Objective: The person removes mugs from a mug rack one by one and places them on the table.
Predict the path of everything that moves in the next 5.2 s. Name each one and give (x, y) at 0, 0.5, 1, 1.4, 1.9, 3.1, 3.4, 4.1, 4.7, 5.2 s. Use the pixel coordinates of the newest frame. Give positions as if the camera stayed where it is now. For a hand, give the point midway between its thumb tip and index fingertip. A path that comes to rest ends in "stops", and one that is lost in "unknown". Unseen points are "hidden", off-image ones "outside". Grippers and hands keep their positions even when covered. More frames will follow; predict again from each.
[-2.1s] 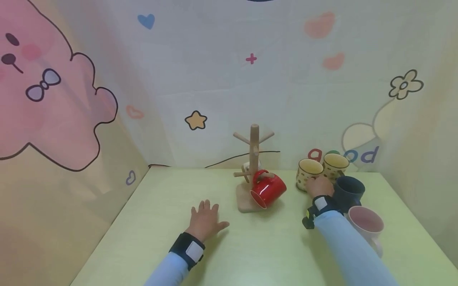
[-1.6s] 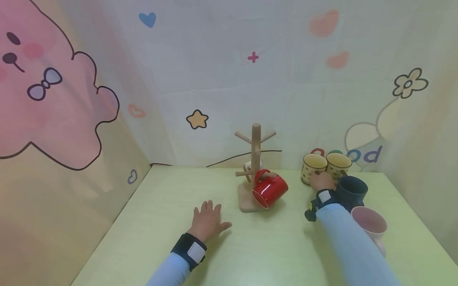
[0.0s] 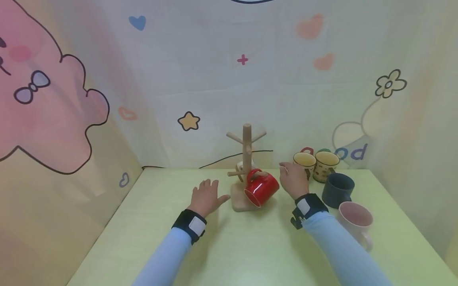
small white mug: (240, 169) (240, 169) (240, 169) (238, 170) (237, 172) (235, 170) (236, 171) (235, 172) (237, 175) (235, 178)
red mug with white interior: (262, 188) (262, 188) (258, 190) (257, 189) (260, 187) (261, 186) (266, 174) (266, 179) (264, 174) (261, 172)
left hand: (227, 187) (235, 173) (237, 175) (237, 178) (240, 180) (243, 184) (236, 177) (231, 169) (236, 162) (234, 165)
right hand: (282, 164) (265, 174) (264, 175) (265, 174) (265, 171) (265, 168) (250, 178) (239, 187) (247, 188) (250, 187)

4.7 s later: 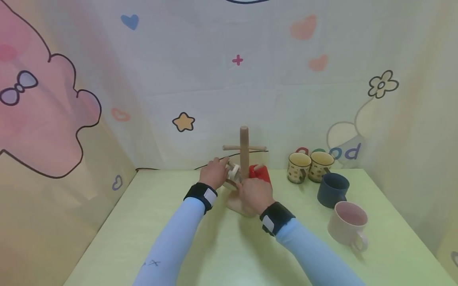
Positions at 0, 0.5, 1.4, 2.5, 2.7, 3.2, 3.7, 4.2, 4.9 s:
small white mug: (233, 176) (231, 179) (228, 182) stops
red mug with white interior: (260, 175) (258, 173) (250, 172) (246, 171) stops
left hand: (232, 163) (230, 166) (224, 170) (225, 171) (226, 172) (221, 170) (217, 174) (219, 175) (223, 178)
right hand: (244, 189) (246, 188) (249, 182) (256, 177) (255, 177) (255, 177) (256, 177) (256, 181) (248, 199)

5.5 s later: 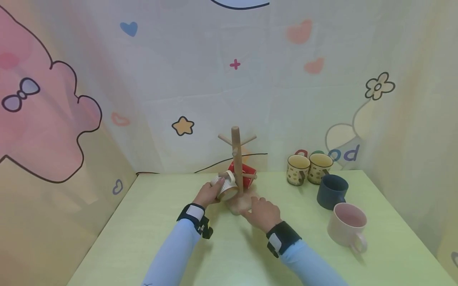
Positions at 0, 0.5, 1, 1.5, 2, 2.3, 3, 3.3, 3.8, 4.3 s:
small white mug: (226, 187) (226, 186) (218, 185) (212, 187) (219, 198) (227, 199) (243, 201) (246, 203) (247, 204) (260, 199)
left hand: (225, 181) (225, 181) (219, 180) (212, 182) (219, 189) (227, 190) (244, 193) (246, 195) (248, 195) (241, 196)
right hand: (249, 203) (249, 204) (249, 206) (252, 206) (250, 205) (246, 203) (251, 205) (254, 209) (256, 208) (268, 204)

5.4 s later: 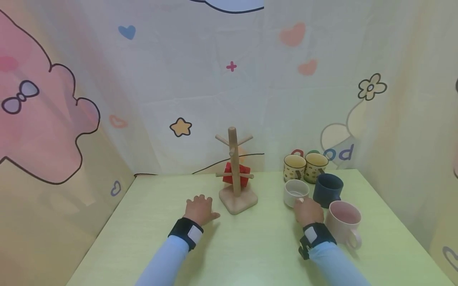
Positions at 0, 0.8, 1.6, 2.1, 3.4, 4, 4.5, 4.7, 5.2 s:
red mug with white interior: (238, 175) (238, 175) (238, 175) (238, 175) (229, 175) (227, 175) (227, 178) stops
left hand: (219, 206) (220, 206) (221, 189) (224, 173) (233, 184) (236, 186) (223, 178) (219, 179) (218, 175)
right hand: (299, 200) (301, 200) (274, 186) (254, 175) (259, 169) (260, 170) (239, 182) (234, 186) (235, 187)

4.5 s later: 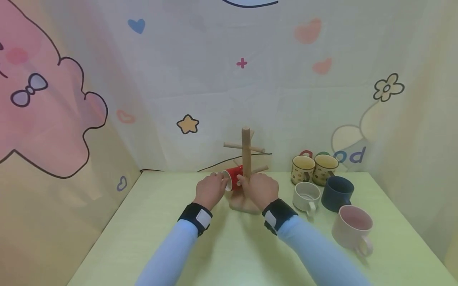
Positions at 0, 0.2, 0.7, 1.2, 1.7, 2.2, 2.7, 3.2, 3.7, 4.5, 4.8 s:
red mug with white interior: (233, 178) (231, 179) (231, 179) (233, 183) (235, 186) (235, 189) (237, 190) stops
left hand: (230, 178) (225, 178) (224, 174) (228, 168) (236, 168) (234, 171) (234, 172) (236, 176) (236, 178) (234, 178) (229, 180)
right hand: (246, 182) (241, 186) (241, 187) (249, 186) (254, 187) (259, 184) (262, 181) (262, 175) (262, 172) (268, 172) (272, 182)

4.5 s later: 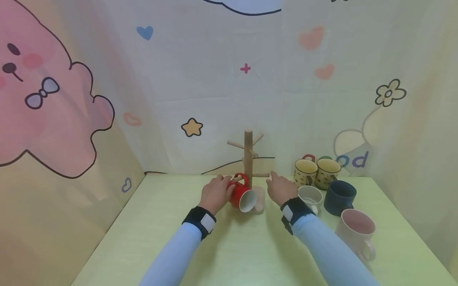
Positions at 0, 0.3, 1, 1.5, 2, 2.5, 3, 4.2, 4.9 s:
red mug with white interior: (242, 196) (241, 196) (242, 196) (244, 195) (244, 195) (245, 195) (244, 196) (253, 232) (255, 247)
left hand: (236, 181) (232, 183) (240, 195) (244, 195) (246, 195) (247, 195) (245, 197) (257, 220) (258, 235)
right hand: (271, 175) (275, 185) (273, 202) (275, 204) (275, 207) (275, 207) (276, 208) (267, 206) (262, 229)

